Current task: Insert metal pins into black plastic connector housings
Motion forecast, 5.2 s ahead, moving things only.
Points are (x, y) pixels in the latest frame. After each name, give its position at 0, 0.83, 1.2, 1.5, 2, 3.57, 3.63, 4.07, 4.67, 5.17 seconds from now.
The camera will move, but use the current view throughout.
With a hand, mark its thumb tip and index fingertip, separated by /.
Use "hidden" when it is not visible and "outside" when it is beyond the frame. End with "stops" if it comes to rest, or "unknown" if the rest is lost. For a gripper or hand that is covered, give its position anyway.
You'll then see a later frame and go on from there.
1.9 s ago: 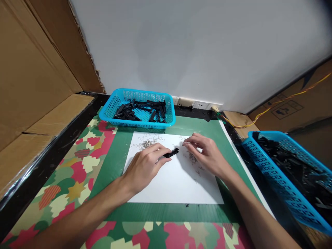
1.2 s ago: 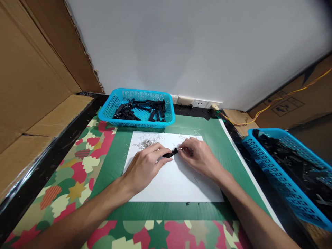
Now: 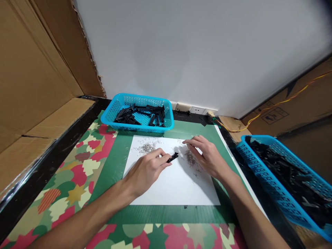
black plastic connector housing: (172, 158) (174, 158) (173, 158) (173, 157) (173, 158) (286, 153) (286, 152) hidden hidden hidden
thin metal rod tool: (182, 154) (186, 145) (186, 145) (186, 146) (186, 146) hidden hidden (305, 155) hidden hidden
left hand: (169, 163)/(173, 161) (169, 164)/(174, 161) (168, 162)/(173, 161) (169, 162)/(174, 162) (170, 162)/(174, 162) (160, 144)/(164, 143) (159, 143)/(162, 142) (126, 123)/(132, 116) (154, 121)/(149, 118) (153, 102)/(150, 103)
right hand: (190, 145)/(182, 146) (181, 144)/(182, 150) (181, 144)/(183, 152) (180, 145)/(183, 153) (180, 144)/(185, 153) (292, 166)/(280, 158) (293, 167)/(278, 158) (293, 153)/(296, 155) (215, 130)/(206, 130) (184, 157)/(185, 155)

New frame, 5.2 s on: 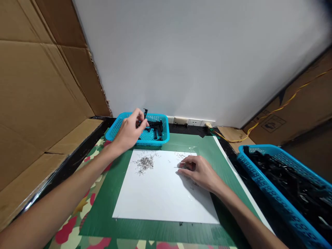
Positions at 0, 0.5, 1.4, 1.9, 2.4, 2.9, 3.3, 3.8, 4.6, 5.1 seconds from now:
black plastic connector housing: (144, 118) (160, 163) (169, 172) (168, 177) (164, 172) (166, 170) (169, 163) (172, 166) stops
thin metal rod tool: hidden (184, 164) (178, 168) (177, 169) (177, 170) (180, 173) (182, 178) (175, 188) stops
left hand: (147, 119)/(145, 120) (164, 163)/(165, 160) (170, 171)/(173, 177) (175, 173)/(174, 179) (170, 168)/(171, 175) (169, 170)/(170, 172) (166, 175)/(171, 156) (165, 176)/(173, 156) stops
right hand: (180, 169)/(181, 167) (181, 165)/(179, 167) (175, 169)/(177, 171) (174, 168)/(175, 171) (174, 169)/(171, 172) (176, 169)/(175, 172) (178, 169)/(175, 171) (178, 178)/(171, 178) stops

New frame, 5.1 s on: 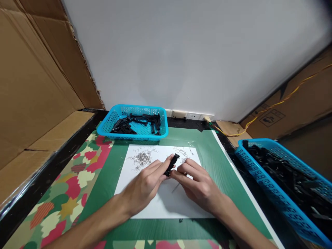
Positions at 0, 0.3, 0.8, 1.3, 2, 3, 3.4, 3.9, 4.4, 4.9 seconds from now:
black plastic connector housing: (172, 165) (170, 163) (169, 160) (176, 166) (167, 167) (168, 169) (167, 170) (167, 170) (155, 150) (136, 144)
thin metal rod tool: (176, 187) (178, 182) (184, 173) (185, 181) hidden hidden hidden hidden (180, 152) (167, 147)
left hand: (164, 175)/(174, 154) (164, 174)/(173, 153) (168, 171)/(173, 149) (173, 176)/(182, 165) (163, 170)/(166, 170) (163, 172)/(164, 177) (165, 174)/(164, 179) (165, 172)/(167, 173) (153, 150)/(152, 149) (141, 142)/(140, 142)
right hand: (180, 174)/(171, 176) (176, 171)/(171, 172) (180, 165)/(176, 161) (188, 168)/(174, 164) (183, 164)/(170, 160) (170, 162)/(174, 161) (170, 165)/(173, 168) (172, 162)/(174, 165) (181, 154)/(178, 155) (166, 150)/(164, 151)

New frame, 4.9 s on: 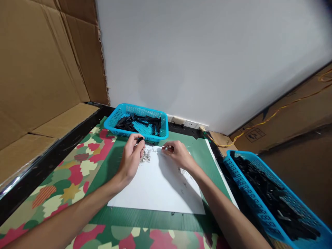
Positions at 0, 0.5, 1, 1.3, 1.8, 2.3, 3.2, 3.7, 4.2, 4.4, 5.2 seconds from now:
black plastic connector housing: (141, 141) (142, 143) (135, 138) (135, 139) (137, 140) (146, 143) (165, 165) stops
thin metal rod tool: (166, 148) (159, 147) (156, 149) (154, 151) (156, 150) (161, 152) (172, 155) (173, 154) (173, 155) (173, 154) (174, 150)
left hand: (146, 140)/(145, 140) (143, 138)/(142, 140) (139, 136)/(138, 138) (140, 136)/(138, 139) (142, 139)/(140, 139) (149, 145)/(146, 143) (165, 171)/(161, 172) (164, 172)/(162, 171) (164, 171)/(162, 170) stops
right hand: (165, 150)/(163, 152) (161, 152)/(160, 155) (155, 152)/(154, 153) (155, 156)/(154, 158) (156, 154)/(155, 156) (157, 156)/(158, 158) (169, 158)/(170, 160) (169, 158)/(169, 160) (171, 156)/(170, 159) (180, 147)/(174, 149) (171, 149)/(169, 155)

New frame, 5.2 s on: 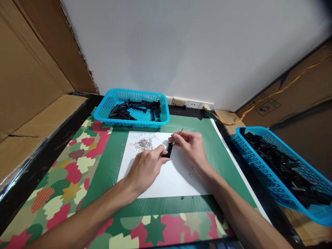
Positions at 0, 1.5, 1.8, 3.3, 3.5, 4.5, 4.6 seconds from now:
black plastic connector housing: (169, 151) (306, 163) (293, 157) hidden hidden hidden hidden
black plastic connector housing: hidden hidden hidden (161, 142) (162, 143) (163, 150) (164, 151)
thin metal rod tool: (178, 135) hidden hidden (174, 140) (179, 139) (178, 142) (178, 142)
left hand: (166, 158)/(166, 157) (157, 125)/(157, 128) (155, 109)/(150, 110) (164, 142)/(166, 141) (166, 145)/(167, 140) (170, 154)/(172, 146) (170, 155)/(172, 148)
right hand: (174, 134)/(172, 140) (290, 158)/(291, 158) (281, 159)/(275, 153) (181, 142)/(178, 146) (180, 141)/(177, 143) (175, 144)/(174, 146) (175, 144)/(175, 147)

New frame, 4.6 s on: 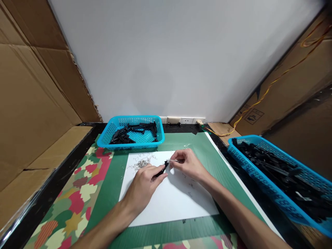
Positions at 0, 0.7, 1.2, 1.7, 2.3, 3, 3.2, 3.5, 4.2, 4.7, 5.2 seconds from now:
black plastic connector housing: (161, 171) (159, 172) (160, 178) (160, 180) (161, 181) (157, 183) (158, 184) (158, 182) (160, 173) (165, 163) (160, 168)
thin metal rod tool: (174, 160) (171, 160) (166, 164) hidden hidden (162, 178) (161, 182) (163, 179) (165, 186) hidden hidden
left hand: (166, 174)/(168, 167) (166, 174)/(168, 168) (152, 158)/(157, 163) (148, 155)/(158, 163) (150, 158)/(161, 163) (149, 158)/(164, 162) (151, 158)/(166, 163) (149, 157)/(166, 164) (150, 157)/(156, 169) (162, 166)/(162, 162) (159, 171)/(161, 169)
right hand: (171, 163)/(171, 166) (167, 161)/(168, 165) (162, 166)/(162, 166) (160, 168)/(159, 167) (159, 172)/(159, 171) (162, 176)/(156, 177) (164, 178)/(158, 179) (165, 174)/(154, 168) (163, 176)/(163, 180) (173, 163)/(171, 165) (167, 159)/(161, 161)

